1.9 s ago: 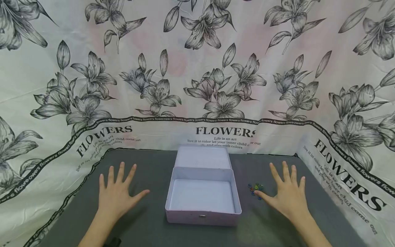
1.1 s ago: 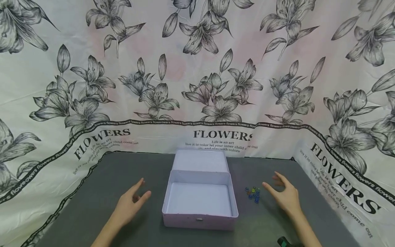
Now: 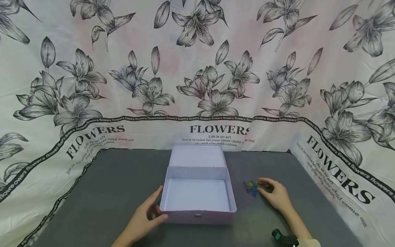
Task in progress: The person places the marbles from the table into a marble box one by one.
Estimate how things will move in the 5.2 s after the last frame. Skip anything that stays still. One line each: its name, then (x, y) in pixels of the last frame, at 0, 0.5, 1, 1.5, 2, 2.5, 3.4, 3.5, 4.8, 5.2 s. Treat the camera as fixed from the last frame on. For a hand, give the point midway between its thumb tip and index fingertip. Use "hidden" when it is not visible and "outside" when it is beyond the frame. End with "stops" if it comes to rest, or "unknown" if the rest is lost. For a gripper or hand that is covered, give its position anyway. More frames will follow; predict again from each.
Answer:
blue glass marble: hidden hidden hidden (253, 186) (253, 185) (253, 178) (234, 167) (230, 166) (192, 163) (189, 170)
right hand: (260, 184) (259, 184) (258, 185) (256, 186) (256, 184) (256, 178) (237, 166) (233, 166) (196, 162) (193, 170)

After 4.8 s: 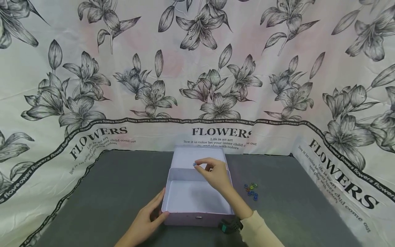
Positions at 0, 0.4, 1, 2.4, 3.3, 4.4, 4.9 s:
blue glass marble: (194, 165) (191, 172) (192, 184) (193, 193) stops
right hand: (198, 164) (195, 172) (195, 183) (198, 176) (238, 172) (258, 186) (257, 187)

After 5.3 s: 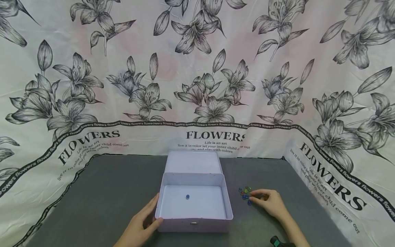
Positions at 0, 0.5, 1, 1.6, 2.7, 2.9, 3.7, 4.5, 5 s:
blue glass marble: (249, 196) (251, 198) (250, 189) (241, 177) (206, 168) (201, 170) (190, 187) (192, 196) (186, 209)
right hand: (252, 196) (252, 197) (252, 187) (243, 176) (208, 166) (203, 167) (193, 184) (195, 195) (194, 190)

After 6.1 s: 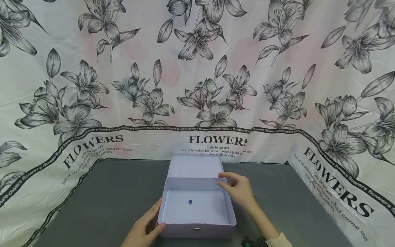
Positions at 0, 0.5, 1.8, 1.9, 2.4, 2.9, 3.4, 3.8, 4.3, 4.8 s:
yellow-green glass marble: (249, 196) (249, 196) (249, 196) (249, 196) (249, 196) (249, 196) (248, 195) (248, 194) (246, 187) (234, 180)
right hand: (220, 179) (247, 183) (258, 198) (257, 198) (254, 197) (252, 194) (249, 193) (250, 192) (248, 186) (237, 179)

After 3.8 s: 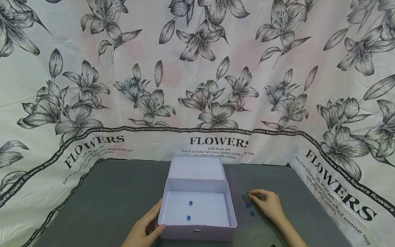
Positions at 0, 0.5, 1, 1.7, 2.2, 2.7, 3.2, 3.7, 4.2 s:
yellow-green glass marble: (249, 196) (247, 188) (235, 181) (218, 175) (207, 172) (197, 170) (193, 178) (191, 189) (190, 201)
right hand: (251, 193) (249, 187) (238, 180) (222, 175) (210, 171) (201, 169) (196, 177) (194, 188) (196, 187)

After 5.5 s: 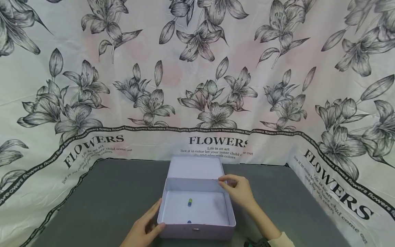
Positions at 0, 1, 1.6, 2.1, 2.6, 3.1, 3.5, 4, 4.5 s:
blue glass marble: (250, 213) (250, 213) (250, 213) (250, 213) (250, 212) (250, 212) (250, 211) (246, 203) (237, 186)
right hand: (222, 181) (248, 192) (251, 203) (251, 206) (251, 211) (252, 212) (251, 210) (248, 201) (239, 186)

